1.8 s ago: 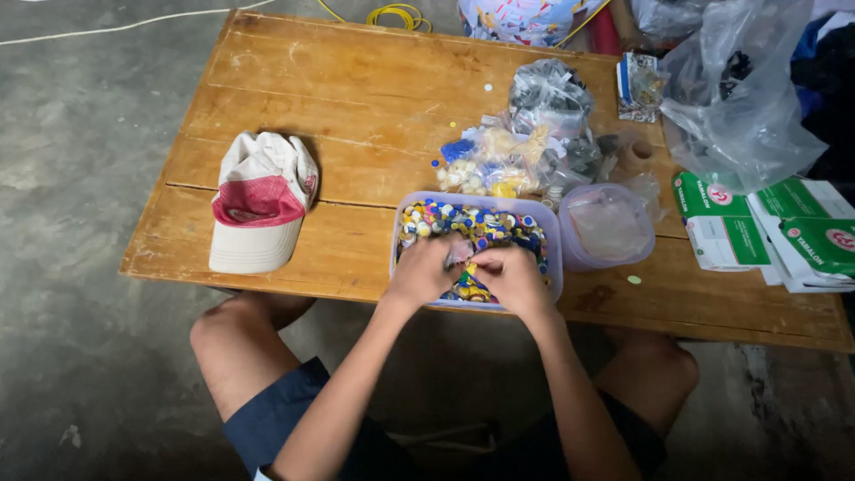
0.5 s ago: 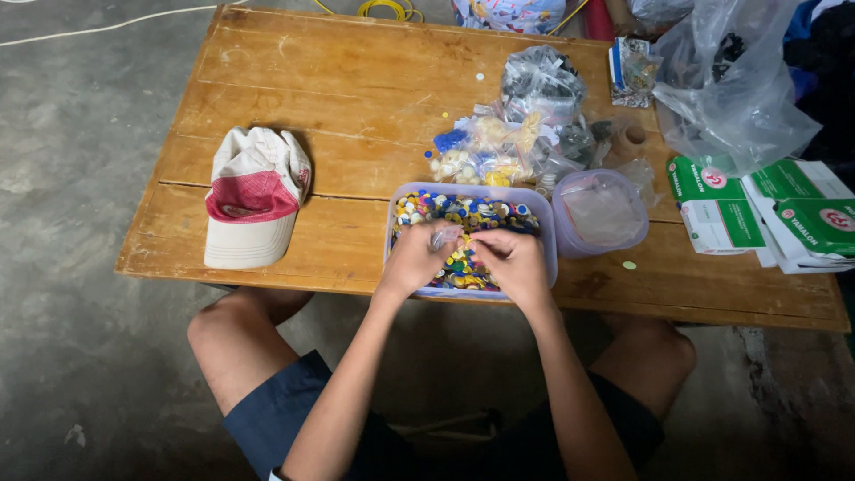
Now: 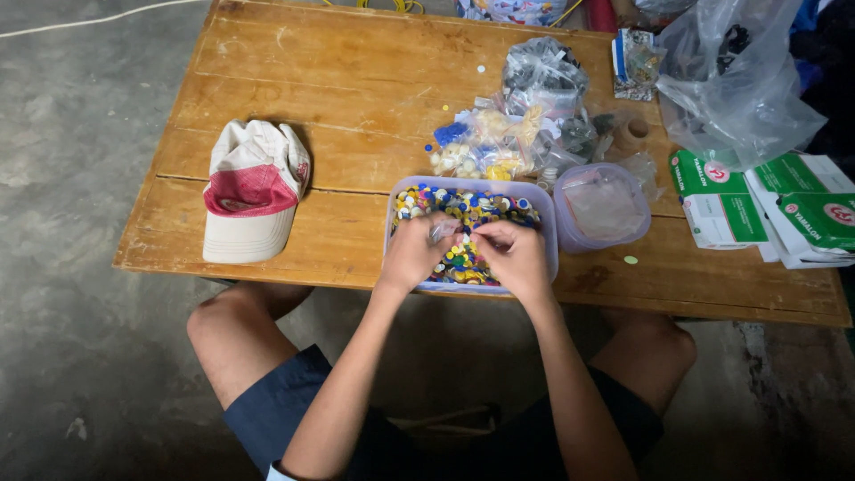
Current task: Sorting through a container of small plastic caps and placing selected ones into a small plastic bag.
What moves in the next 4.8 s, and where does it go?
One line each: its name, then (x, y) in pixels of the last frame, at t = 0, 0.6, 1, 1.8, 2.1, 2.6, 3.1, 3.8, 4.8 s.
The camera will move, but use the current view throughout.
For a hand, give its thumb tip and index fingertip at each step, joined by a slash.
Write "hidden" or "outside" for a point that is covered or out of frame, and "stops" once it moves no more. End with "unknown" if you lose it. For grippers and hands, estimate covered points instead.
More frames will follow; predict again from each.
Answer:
small clear plastic bag of yellow buttons: (442, 232) (438, 231) (442, 228) (446, 235) (443, 236) (442, 235) (453, 243) (457, 251) (423, 214)
left hand: (457, 237)/(463, 225) (448, 232)/(453, 226) (448, 229)/(451, 223) (462, 233)/(469, 226) (461, 234)/(468, 225) (460, 238)/(427, 198) (483, 259)/(473, 256) (487, 272)/(470, 256) (449, 207)/(429, 207)
right hand: (473, 238)/(473, 228) (461, 252)/(453, 249) (459, 256)/(457, 253) (460, 249)/(461, 240) (462, 246)/(464, 238) (466, 242)/(463, 233) (484, 239)/(487, 231) (469, 249)/(462, 242) (456, 223)/(450, 217)

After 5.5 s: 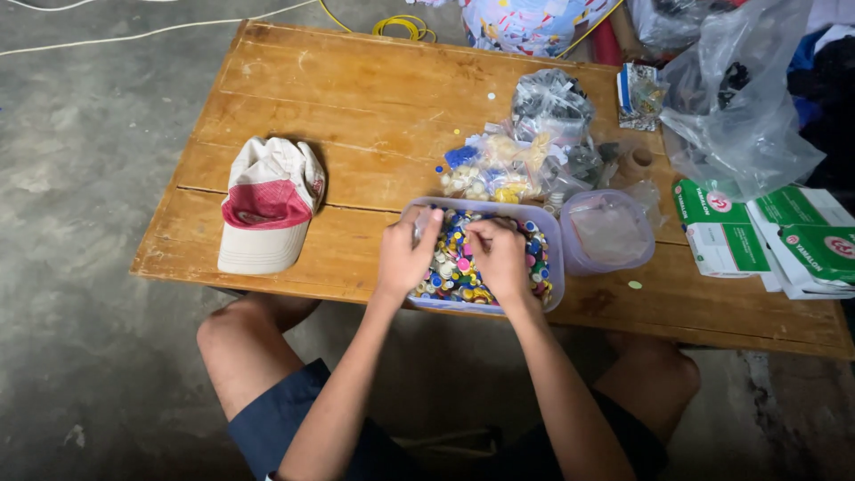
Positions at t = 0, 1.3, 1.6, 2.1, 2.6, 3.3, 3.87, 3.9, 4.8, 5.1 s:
small clear plastic bag of yellow buttons: (422, 224) (442, 245) (434, 243) (434, 247) (434, 245) (447, 255) (442, 242) stops
left hand: (437, 212)/(439, 226) (441, 258)/(441, 238) (448, 249)/(451, 232) (461, 248)/(458, 236) (451, 251)/(452, 236) (442, 265)/(449, 248) (453, 252)/(447, 232) (453, 252)/(448, 232) (454, 256)/(446, 239) (458, 256)/(451, 248)
right hand: (467, 233)/(464, 227) (469, 243)/(465, 233) (468, 246)/(466, 236) (460, 250)/(461, 236) (467, 246)/(467, 238) (473, 250)/(472, 242) (477, 235)/(470, 233) (476, 236)/(469, 233) (475, 234)/(474, 232) (474, 246)/(473, 235)

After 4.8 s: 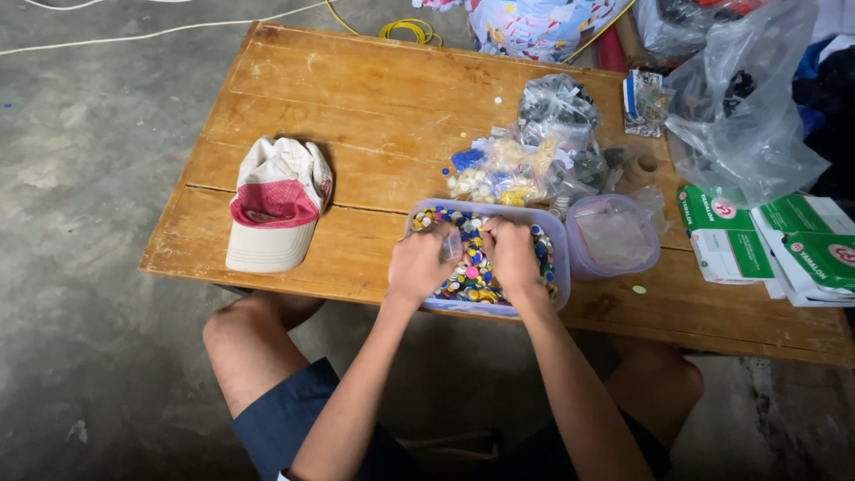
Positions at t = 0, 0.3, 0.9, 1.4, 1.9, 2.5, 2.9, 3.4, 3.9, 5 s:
small clear plastic bag of yellow buttons: (452, 246) (449, 249) (452, 260) (466, 257) (474, 272) (484, 257) (476, 284) (452, 224) (447, 229) (454, 233)
left hand: (460, 258)/(452, 241) (464, 257)/(457, 250) (461, 269)/(456, 261) (485, 270)/(485, 257) (499, 287)/(498, 254) (508, 276)/(510, 257) (489, 257)/(506, 273) (459, 224)/(470, 221) (466, 236)/(451, 214) (460, 223)/(464, 225)
right hand: (481, 236)/(480, 234) (480, 248)/(480, 237) (469, 259)/(463, 252) (473, 257)/(462, 257) (483, 276)/(486, 275) (511, 244)/(514, 216) (493, 253)/(481, 220) (495, 273)/(514, 257) (498, 249)/(484, 236) (469, 269)/(477, 251)

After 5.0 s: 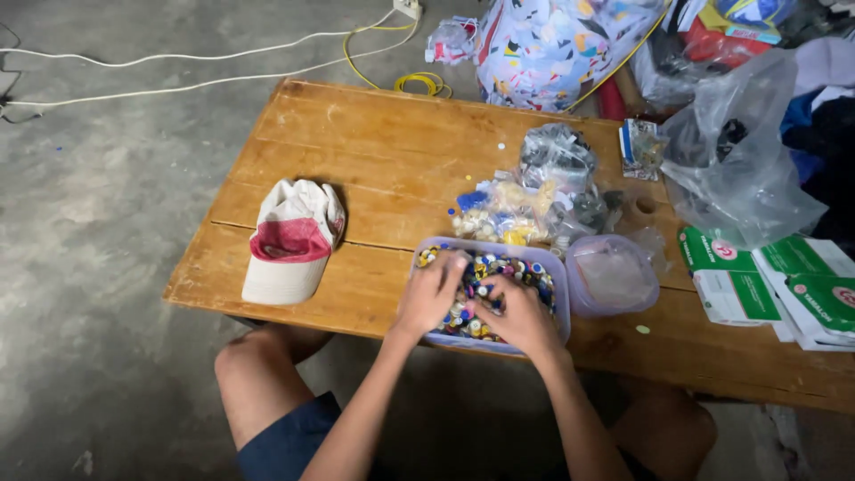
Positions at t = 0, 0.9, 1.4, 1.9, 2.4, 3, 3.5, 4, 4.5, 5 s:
small clear plastic bag of yellow buttons: (457, 267) (464, 281) (453, 274) (478, 225) (474, 218) (488, 210) (477, 231) (478, 197) (503, 258) (502, 245)
left hand: (463, 259)/(467, 260) (448, 262)/(467, 283) (440, 255)/(457, 279) (479, 200)/(489, 230) (471, 185)/(493, 210) (501, 207)/(493, 189) (486, 221)/(486, 219) (472, 182)/(481, 204) (517, 268)/(515, 247) (508, 252)/(509, 235)
right hand: (473, 303)/(481, 286) (486, 275)/(490, 280) (499, 293)/(494, 280) (514, 262)/(512, 255) (505, 271)/(505, 264) (519, 248)/(510, 247) (511, 285)/(508, 286) (509, 254)/(509, 250) (509, 285)/(513, 289) (512, 272)/(507, 268)

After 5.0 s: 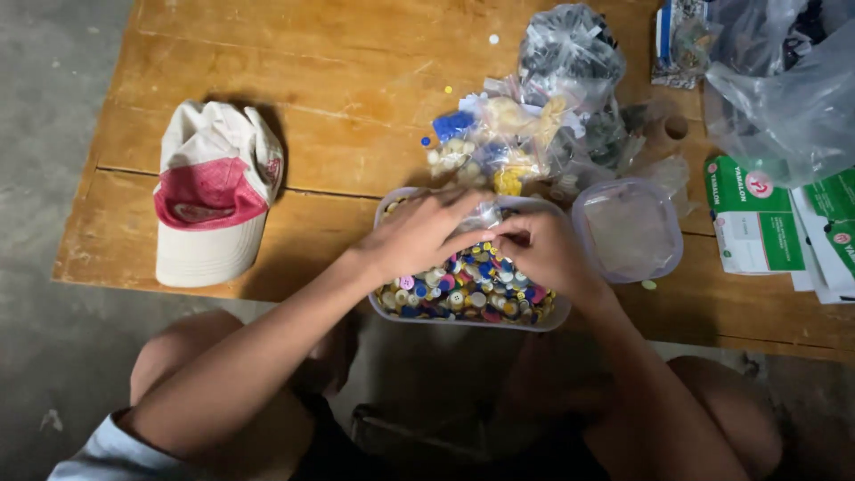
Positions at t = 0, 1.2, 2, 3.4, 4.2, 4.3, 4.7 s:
small clear plastic bag of yellow buttons: (481, 218) (471, 237) (453, 212) (450, 195) (473, 260) (475, 257) (464, 224)
left hand: (489, 230)/(491, 201) (474, 263)/(468, 224) (451, 169)/(478, 182) (477, 209)/(476, 210) (448, 253)/(458, 249) (451, 257)/(459, 254) (497, 223)/(504, 220)
right hand: (494, 245)/(487, 238) (490, 241)/(491, 234) (499, 260)/(494, 259) (491, 254)/(490, 260) (537, 201)/(502, 205) (547, 200)/(514, 200) (534, 208)/(505, 208)

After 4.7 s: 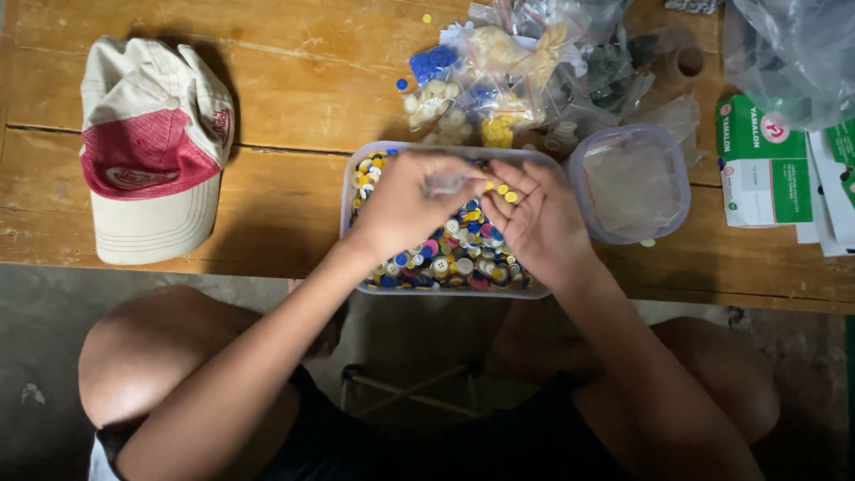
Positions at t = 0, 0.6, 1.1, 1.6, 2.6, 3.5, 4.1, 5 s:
small clear plastic bag of yellow buttons: (445, 184) (461, 222) (465, 216) (424, 177) (418, 166) (429, 190) (466, 219) (418, 166)
left hand: (483, 183)/(491, 179) (440, 219)/(455, 215) (446, 223)/(458, 222) (456, 191)/(467, 186) (451, 178)/(459, 167) (414, 207)/(437, 195) (445, 203)/(456, 204) (426, 182)/(433, 162)
right hand: (527, 163)/(495, 163) (490, 214)/(493, 206) (485, 219)/(483, 212) (481, 217)/(477, 211) (470, 196)/(470, 199) (496, 186)/(515, 219) (545, 173)/(509, 161) (480, 209)/(483, 201)

